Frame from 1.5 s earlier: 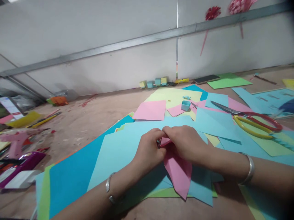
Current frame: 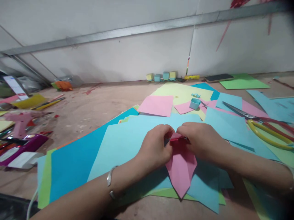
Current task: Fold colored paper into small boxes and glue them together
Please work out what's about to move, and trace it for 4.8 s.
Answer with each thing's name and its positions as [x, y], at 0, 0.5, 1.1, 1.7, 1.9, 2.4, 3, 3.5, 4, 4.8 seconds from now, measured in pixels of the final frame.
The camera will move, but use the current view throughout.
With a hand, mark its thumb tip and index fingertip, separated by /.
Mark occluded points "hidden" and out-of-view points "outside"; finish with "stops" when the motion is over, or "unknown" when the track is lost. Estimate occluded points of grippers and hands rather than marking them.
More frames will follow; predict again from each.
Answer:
folded pink paper box: [181, 161] [179, 161] [177, 162] [180, 166] [180, 166] [180, 168] [180, 162] [181, 155] [177, 142] [179, 151]
left hand: [168, 143]/[175, 140] [168, 143]/[173, 143] [164, 144]/[170, 144] [167, 146]/[172, 145] [168, 147]/[171, 148] [168, 147]/[173, 147] [165, 145]/[173, 133] [165, 137]/[171, 137] [168, 130]/[169, 126] [175, 135]/[177, 137]
right hand: [188, 139]/[188, 143] [186, 140]/[186, 144] [187, 139]/[186, 142] [184, 140]/[184, 145] [188, 143]/[186, 148] [184, 141]/[185, 143] [192, 139]/[192, 143] [196, 134]/[187, 127] [189, 129]/[183, 102] [187, 129]/[186, 133]

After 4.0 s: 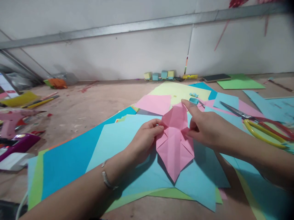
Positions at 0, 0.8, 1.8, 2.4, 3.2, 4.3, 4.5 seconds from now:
folded pink paper box: [175, 142] [177, 150] [184, 159] [186, 163] [172, 162] [175, 163] [172, 161]
left hand: [166, 129]/[167, 126] [173, 134]/[174, 137] [173, 133]/[180, 134] [172, 128]/[183, 132] [169, 139]/[181, 145] [173, 140]/[186, 141] [171, 140]/[179, 137]
right hand: [187, 129]/[181, 101] [185, 129]/[183, 133] [186, 130]/[183, 134] [189, 129]/[188, 135] [181, 135]/[179, 143] [184, 137]/[184, 143] [183, 141]/[182, 145]

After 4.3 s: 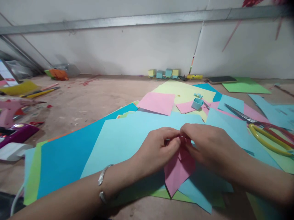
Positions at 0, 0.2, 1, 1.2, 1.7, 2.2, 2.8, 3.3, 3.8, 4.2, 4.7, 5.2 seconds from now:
folded pink paper box: [178, 164] [176, 162] [180, 162] [181, 164] [176, 168] [178, 169] [180, 173] [186, 176] [184, 177] [185, 170] [186, 173] [182, 176]
left hand: [177, 140]/[191, 142] [175, 140]/[183, 138] [178, 134]/[180, 137] [178, 127]/[180, 138] [169, 142]/[176, 143] [167, 144]/[176, 144] [166, 146]/[178, 149] [167, 149]/[174, 151] [170, 147]/[175, 144] [168, 142]/[172, 138] [173, 144]/[175, 141] [172, 144]/[179, 143]
right hand: [189, 139]/[188, 144] [187, 142]/[186, 146] [187, 136]/[183, 140] [185, 134]/[179, 136] [186, 142]/[180, 144] [185, 141]/[190, 148] [186, 143]/[192, 150] [184, 146]/[189, 154] [189, 142]/[185, 146] [190, 136]/[185, 147] [185, 139]/[188, 149] [186, 140]/[185, 145]

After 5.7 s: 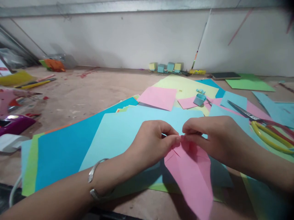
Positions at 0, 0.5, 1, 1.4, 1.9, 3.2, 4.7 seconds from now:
folded pink paper box: [191, 173] [184, 175] [182, 167] [182, 171] [180, 173] [171, 138] [190, 122]
left hand: [177, 138]/[179, 143] [172, 141]/[176, 147] [171, 140]/[182, 137] [171, 143]/[183, 129] [170, 144]/[181, 122] [170, 111]/[190, 128] [190, 147]/[192, 134]
right hand: [192, 133]/[189, 139] [190, 138]/[185, 143] [192, 137]/[191, 146] [193, 140]/[192, 152] [197, 145]/[193, 159] [189, 125]/[204, 135] [189, 130]/[187, 127]

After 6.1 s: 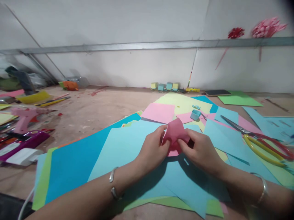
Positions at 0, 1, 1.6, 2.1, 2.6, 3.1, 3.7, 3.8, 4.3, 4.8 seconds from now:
folded pink paper box: [175, 137] [175, 141] [176, 141] [174, 142] [181, 136] [182, 137] [182, 144] [182, 144] [184, 145] [186, 146]
left hand: [170, 139]/[175, 134] [173, 143]/[176, 145] [167, 146]/[174, 143] [174, 142]/[181, 139] [176, 143]/[172, 137] [178, 146]/[176, 140] [174, 130]/[180, 133] [178, 136]/[186, 139] [183, 137]/[187, 144] [183, 137]/[192, 138]
right hand: [180, 139]/[186, 146] [181, 141]/[180, 140] [180, 144]/[177, 142] [180, 142]/[175, 140] [185, 134]/[181, 133] [186, 137]/[181, 136] [184, 138]/[179, 139] [183, 138]/[179, 141] [185, 136]/[187, 138] [188, 137]/[190, 138]

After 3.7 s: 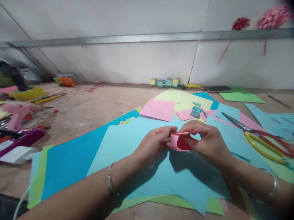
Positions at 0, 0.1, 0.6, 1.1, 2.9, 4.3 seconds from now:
folded pink paper box: [182, 141] [182, 142] [184, 142] [186, 144] [183, 153] [185, 156]
left hand: [173, 127]/[180, 131] [178, 133]/[186, 136] [183, 134]/[187, 141] [183, 135]/[192, 136] [181, 135]/[187, 130] [190, 142]/[188, 139]
right hand: [184, 135]/[179, 136] [183, 135]/[178, 138] [185, 133]/[187, 136] [188, 134]/[191, 135] [186, 142]/[190, 152] [184, 149]/[184, 151]

